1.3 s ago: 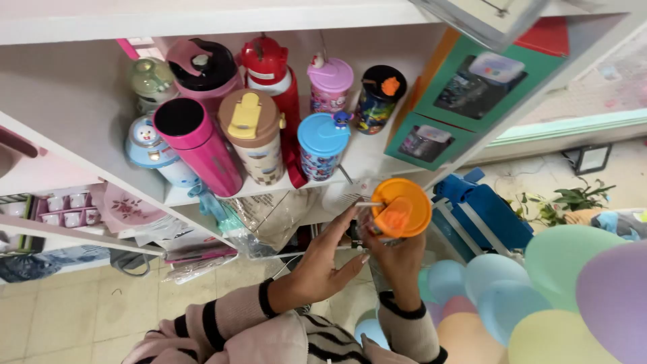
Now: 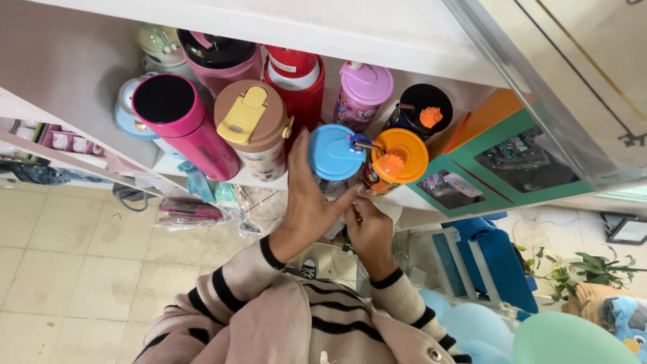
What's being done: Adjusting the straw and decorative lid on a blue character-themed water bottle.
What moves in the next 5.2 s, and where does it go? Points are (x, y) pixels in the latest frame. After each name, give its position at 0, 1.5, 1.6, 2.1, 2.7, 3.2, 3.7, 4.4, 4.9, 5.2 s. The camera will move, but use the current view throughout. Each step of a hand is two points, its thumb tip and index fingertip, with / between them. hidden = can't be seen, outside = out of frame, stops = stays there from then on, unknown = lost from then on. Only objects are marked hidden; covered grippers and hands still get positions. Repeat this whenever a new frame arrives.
blue character-print tumbler: (334, 184) hidden hidden outside outside outside outside outside outside outside
round blue tumbler lid: (336, 153) (260, 284) (254, 293) (183, 346) outside outside outside outside outside outside
blue character figurine topper: (358, 143) (299, 272) (295, 279) (229, 324) outside (228, 355) outside outside outside outside
left hand: (354, 187)/(303, 134) (293, 301)/(272, 222) (293, 306)/(262, 229) (257, 330)/(163, 279) outside/(188, 322) outside/(210, 317) outside/(235, 327) outside/(210, 329) outside/(216, 342) outside/(213, 345)
right hand: (347, 206)/(353, 200) (365, 291)/(359, 256) (296, 315)/(300, 256) (237, 330)/(247, 277) (236, 352)/(229, 310) (241, 335)/(243, 300) outside/(233, 329) outside/(216, 325) outside/(223, 322) outside/(230, 298)

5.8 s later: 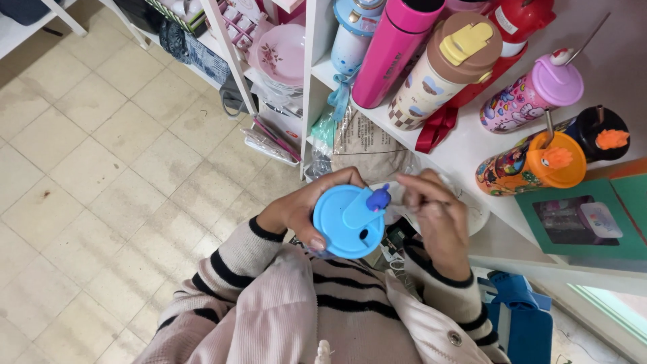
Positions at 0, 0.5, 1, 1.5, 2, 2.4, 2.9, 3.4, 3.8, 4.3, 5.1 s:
blue character-print tumbler: (318, 248) (323, 239) (327, 231) (324, 230) (321, 234) (323, 236) (322, 223) (319, 233) (323, 230) (327, 238) (325, 261)
round blue tumbler lid: (349, 220) (344, 208) (344, 203) (339, 198) (336, 198) (338, 201) (337, 189) (348, 198) (342, 201) (343, 206) (350, 230)
blue character figurine topper: (378, 199) (368, 185) (367, 178) (359, 170) (357, 169) (361, 172) (357, 160) (368, 168) (361, 171) (364, 177) (384, 212)
bent metal straw: hidden (483, 250) (477, 217) (453, 209) (374, 212) (373, 213) (487, 224) (467, 161) (394, 175) (390, 188) (379, 271)
left hand: (321, 246)/(366, 197) (329, 243)/(355, 182) (330, 237)/(355, 178) (322, 227)/(346, 175) (317, 225)/(345, 172) (319, 227)/(350, 176) (324, 214)/(347, 166) (342, 234)/(347, 174) (338, 242)/(345, 168) (320, 241)/(353, 177) (307, 214)/(373, 194)
right hand: (433, 204)/(401, 178) (601, 272)/(544, 251) (487, 220)/(475, 213) (440, 209)/(441, 197) (375, 227)/(383, 199) (359, 224)/(363, 205) (519, 261)/(525, 243) (395, 192)/(380, 177) (366, 219)/(359, 213) (397, 202)/(391, 192) (386, 226)/(386, 178)

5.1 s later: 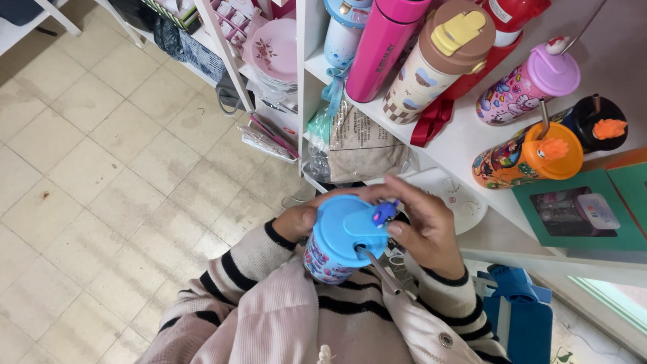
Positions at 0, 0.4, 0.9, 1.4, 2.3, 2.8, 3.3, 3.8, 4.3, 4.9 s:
blue character-print tumbler: (325, 262) (351, 270) (343, 244) (338, 258) (333, 258) (331, 240) (316, 216) (303, 241) (273, 265) (204, 246)
round blue tumbler lid: (350, 231) (367, 267) (370, 232) (360, 215) (358, 219) (355, 200) (344, 199) (321, 219) (290, 234) (202, 218)
blue character figurine topper: (384, 212) (384, 209) (400, 197) (413, 199) (396, 222) (390, 193) (379, 191) (345, 201) (290, 200) (173, 215)
bent metal straw: (380, 271) (367, 293) (391, 262) (368, 220) (375, 225) (384, 211) (387, 222) (372, 224) (331, 196) (185, 172)
left hand: (306, 215)/(372, 193) (334, 280)/(380, 206) (360, 275)/(380, 205) (337, 246)/(382, 197) (337, 248)/(377, 194) (343, 236)/(365, 171) (348, 246)/(337, 160) (333, 252)/(292, 178) (294, 281)/(286, 192) (233, 217)/(172, 217)
right hand: (386, 226)/(386, 177) (375, 216)/(384, 196) (399, 203)/(394, 184) (431, 199)/(408, 187) (387, 238)/(389, 209) (383, 238)/(397, 192) (350, 239)/(385, 171) (308, 253)/(329, 168) (325, 253)/(270, 197) (222, 253)/(179, 202)

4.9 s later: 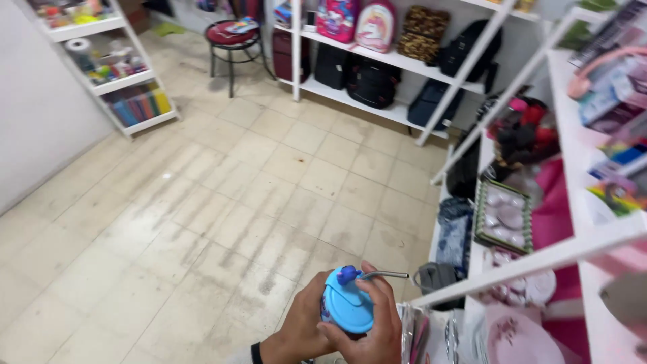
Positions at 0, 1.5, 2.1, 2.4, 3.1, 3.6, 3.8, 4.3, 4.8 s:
blue character-print tumbler: (327, 306) (184, 359) outside outside outside outside outside (176, 357) outside
round blue tumbler lid: (351, 299) (193, 330) (228, 357) (132, 341) (176, 343) (187, 330) (189, 333) (190, 327) (183, 344)
blue character figurine topper: (348, 274) (219, 318) (246, 317) (121, 299) (158, 308) (158, 296) (164, 295) (169, 288) (162, 313)
bent metal straw: (385, 274) (217, 308) (274, 334) (166, 285) (176, 282) (199, 288) (189, 296) outside (191, 292)
left hand: (357, 327)/(345, 272) (221, 356)/(173, 310) outside/(234, 327) (189, 348)/(98, 340) (218, 356)/(136, 337) outside/(169, 327) outside/(160, 331) (211, 363)/(148, 332) outside/(158, 328)
right hand: (323, 325)/(360, 279) (196, 363)/(150, 331) outside (199, 315)/(191, 283) outside/(146, 356) (206, 361)/(163, 332) (205, 363)/(161, 330) (205, 358)/(165, 323) outside/(151, 354)

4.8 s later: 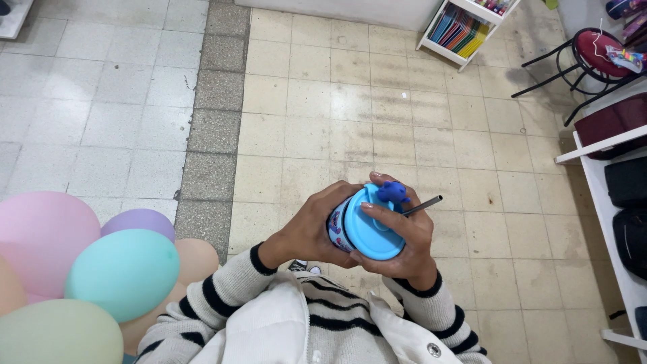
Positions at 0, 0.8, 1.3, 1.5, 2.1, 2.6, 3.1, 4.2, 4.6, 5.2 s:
blue character-print tumbler: (340, 229) (340, 228) (339, 235) (337, 213) (328, 277) (338, 216) (341, 238) (336, 254) (329, 261) (332, 233)
round blue tumbler lid: (376, 223) (374, 222) (373, 227) (367, 203) (364, 261) (362, 207) (366, 240) (364, 240) (355, 250) (362, 229)
blue character figurine topper: (392, 192) (395, 193) (389, 192) (394, 181) (399, 263) (381, 220) (371, 243) (394, 217) (391, 259) (389, 246)
bent metal straw: (422, 206) (427, 200) (420, 191) (423, 188) (400, 289) (369, 222) (380, 208) (419, 226) (398, 287) (391, 257)
left hand: (357, 261)/(365, 191) (371, 252)/(366, 189) (363, 265)/(372, 207) (370, 223)/(355, 174) (327, 288)/(373, 241) (370, 244)/(364, 180) (355, 274)/(379, 221) (348, 280)/(378, 224) (332, 294)/(382, 236) (348, 265)/(366, 211)
right hand: (351, 248)/(363, 205) (350, 243)/(366, 202) (358, 251)/(361, 207) (343, 219)/(361, 180) (362, 304)/(347, 248) (341, 262)/(370, 177) (354, 266)/(355, 205) (354, 279)/(364, 210) (379, 312)/(406, 179) (346, 256)/(346, 203)

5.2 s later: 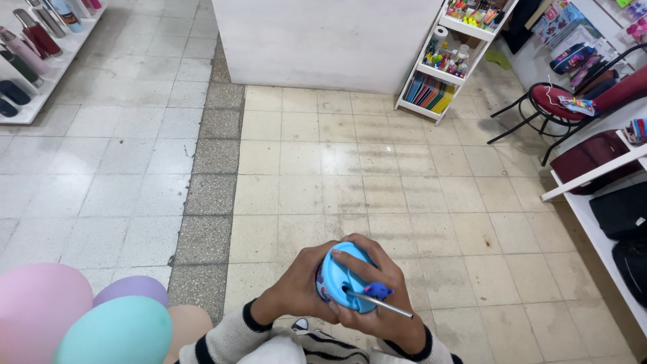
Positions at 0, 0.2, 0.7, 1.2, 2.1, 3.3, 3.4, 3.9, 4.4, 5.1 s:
blue character-print tumbler: (322, 283) (324, 275) (325, 286) (329, 266) (330, 289) (320, 272) (323, 277) (332, 283) (328, 282) (325, 273)
round blue tumbler lid: (351, 276) (350, 265) (355, 278) (356, 259) (349, 283) (342, 246) (342, 248) (346, 262) (341, 265) (337, 254)
blue character figurine topper: (377, 291) (373, 284) (381, 294) (381, 275) (375, 298) (371, 242) (371, 239) (377, 259) (376, 269) (355, 282)
bent metal straw: (380, 302) (366, 303) (370, 319) (376, 298) (365, 308) (329, 271) (315, 270) (305, 286) (297, 284) (327, 313)
left hand: (340, 314)/(354, 259) (351, 288)/(340, 233) (346, 319)/(358, 241) (359, 281)/(341, 226) (342, 320)/(357, 243) (354, 284)/(333, 222) (354, 287)/(335, 224) (352, 305)/(344, 232) (339, 309)/(345, 235) (357, 283)/(318, 223)
right hand: (336, 305)/(333, 252) (328, 290)/(337, 241) (339, 306)/(340, 255) (339, 281)/(343, 239) (346, 308)/(331, 270) (362, 266)/(373, 214) (366, 266)/(367, 219) (374, 285)/(371, 237) (372, 291)/(375, 246) (335, 301)/(363, 273)

